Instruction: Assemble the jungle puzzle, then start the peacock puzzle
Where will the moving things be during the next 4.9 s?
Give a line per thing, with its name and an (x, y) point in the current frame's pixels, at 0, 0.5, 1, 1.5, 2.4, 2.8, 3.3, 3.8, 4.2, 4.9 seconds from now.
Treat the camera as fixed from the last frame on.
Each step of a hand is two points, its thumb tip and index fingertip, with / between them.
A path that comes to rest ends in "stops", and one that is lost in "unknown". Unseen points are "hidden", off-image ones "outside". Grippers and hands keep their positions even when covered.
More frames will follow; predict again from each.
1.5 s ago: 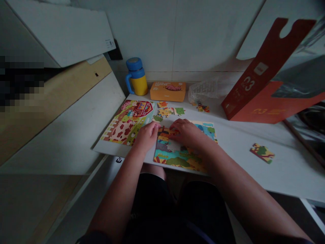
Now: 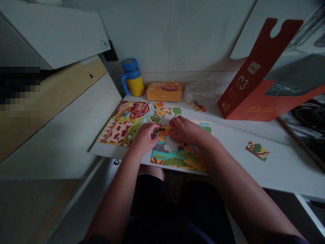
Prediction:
orange animal puzzle piece: (170, 129) (170, 126) (176, 123) (176, 122) (176, 122) (177, 121) (173, 130) (173, 132) stops
left hand: (156, 134)/(161, 128) (157, 133)/(160, 125) (156, 134)/(161, 127) (157, 132)/(162, 123) (163, 130)/(165, 127) (162, 133)/(164, 127) stops
right hand: (173, 135)/(170, 125) (173, 131)/(170, 123) (179, 121)/(177, 119) (180, 121)/(177, 118) (179, 121)/(177, 118) (179, 119)/(178, 117) (174, 128)/(172, 127) (175, 129)/(173, 129) (175, 129)/(174, 129) (175, 141)/(172, 130)

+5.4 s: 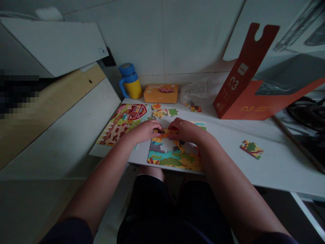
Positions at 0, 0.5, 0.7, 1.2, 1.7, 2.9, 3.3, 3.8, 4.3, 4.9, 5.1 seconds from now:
yellow puzzle piece: (159, 113) (159, 113) (159, 113) (159, 113) (159, 113) (165, 114) (174, 108) (177, 109) (173, 114) (169, 121) (169, 121)
blue elephant puzzle piece: hidden hidden hidden hidden hidden (164, 120) (162, 115) (157, 112) (156, 112) stops
left hand: (160, 135)/(162, 133) (159, 135)/(162, 133) (160, 135)/(162, 135) (161, 137)/(163, 137) (162, 134)/(162, 133) (168, 120)/(167, 115) (165, 114)/(164, 112) (159, 109)/(158, 108) (157, 108)/(155, 108) (155, 108)/(154, 107) (153, 106)/(152, 107)
right hand: (170, 138)/(169, 130) (171, 138)/(168, 131) (171, 139)/(168, 132) (171, 138)/(169, 131) (168, 136)/(169, 131) (170, 117)/(173, 115) (178, 107)/(182, 111) (181, 108)/(186, 109) (174, 117)/(176, 112) (173, 120)/(172, 119) (173, 120)/(172, 119)

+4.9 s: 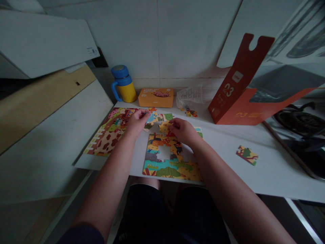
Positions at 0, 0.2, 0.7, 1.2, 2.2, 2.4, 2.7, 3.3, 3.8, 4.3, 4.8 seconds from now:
yellow puzzle piece: (166, 127) (166, 127) (167, 124) (168, 121) (188, 146) (187, 146) (187, 145) (187, 150) stops
blue elephant puzzle piece: (151, 117) (149, 117) (149, 116) (148, 119) (151, 121) (151, 121) (151, 121) (154, 124) (168, 132) (181, 133) (185, 136)
left hand: (151, 113)/(149, 113) (149, 111)/(147, 112) (147, 112)/(147, 112) (146, 114)/(148, 115) (149, 116)/(151, 118) (149, 117)/(151, 118) (149, 117)/(151, 117) (157, 119)/(156, 115) (167, 135)/(169, 127) (162, 122)/(161, 121) (157, 121)/(156, 121)
right hand: (169, 126)/(168, 125) (170, 126)/(169, 125) (171, 123)/(169, 122) (171, 120)/(170, 120) (193, 152)/(189, 146) (191, 152)/(189, 146) (192, 153)/(188, 147) (186, 146)/(187, 141) (172, 134)/(172, 129) (183, 134)/(182, 129) (187, 137)/(186, 132)

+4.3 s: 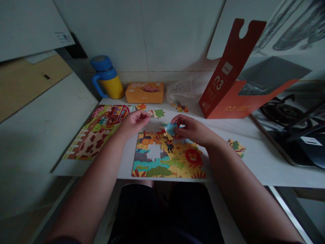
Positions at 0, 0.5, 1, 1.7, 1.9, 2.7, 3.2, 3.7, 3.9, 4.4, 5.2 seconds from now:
blue elephant puzzle piece: (171, 130) (175, 133) (176, 134) (178, 134) stops
treetop corner puzzle piece: hidden hidden hidden (136, 121) (136, 121) (136, 121) (136, 121) (139, 123) (143, 123) (134, 115) (145, 124)
left hand: (151, 120)/(150, 118) (146, 118)/(145, 118) (145, 119)/(145, 119) (143, 123)/(138, 119) (143, 123)/(138, 119) (143, 124)/(137, 121) (142, 124)/(137, 120) (145, 121)/(141, 118) (145, 120)/(146, 117) (136, 110)/(130, 109) (148, 127)/(151, 116)
right hand: (172, 131)/(172, 126) (177, 134)/(176, 129) (180, 135)/(177, 131) (177, 139)/(176, 132) (177, 140)/(175, 133) (178, 142)/(175, 133) (179, 142)/(175, 133) (182, 141)/(176, 134) (181, 141)/(176, 134) stops

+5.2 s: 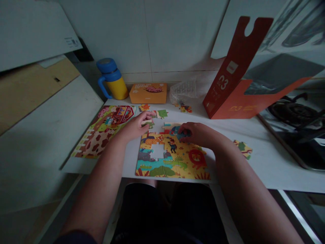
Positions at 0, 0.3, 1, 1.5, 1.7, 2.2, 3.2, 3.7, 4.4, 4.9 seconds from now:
green and teal puzzle piece: (153, 113) (153, 113) (153, 113) (153, 113) (153, 113) (153, 113) (148, 117) (158, 125) stops
left hand: (151, 127)/(155, 116) (152, 125)/(152, 120) (151, 128)/(151, 122) (150, 129)/(150, 123) (150, 130)/(149, 124) (149, 118)/(148, 113) (144, 112)/(144, 110) (159, 121)/(161, 120) (163, 125)/(165, 122) (161, 129)/(162, 125)

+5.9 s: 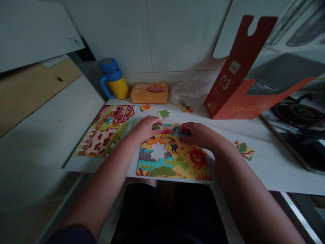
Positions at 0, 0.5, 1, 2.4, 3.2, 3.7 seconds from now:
green foliage puzzle piece: (164, 114) (164, 114) (164, 114) (164, 114) (164, 115) (171, 117)
left hand: (162, 131)/(162, 126) (162, 131)/(162, 127) (162, 130)/(165, 126) (162, 130)/(163, 126) (162, 119)/(160, 113) (168, 112)/(169, 112)
right hand: (182, 138)/(181, 135) (182, 138)/(181, 134) (181, 138)/(181, 135) (171, 128)/(171, 123) (173, 123)/(172, 122) (187, 111)/(187, 108)

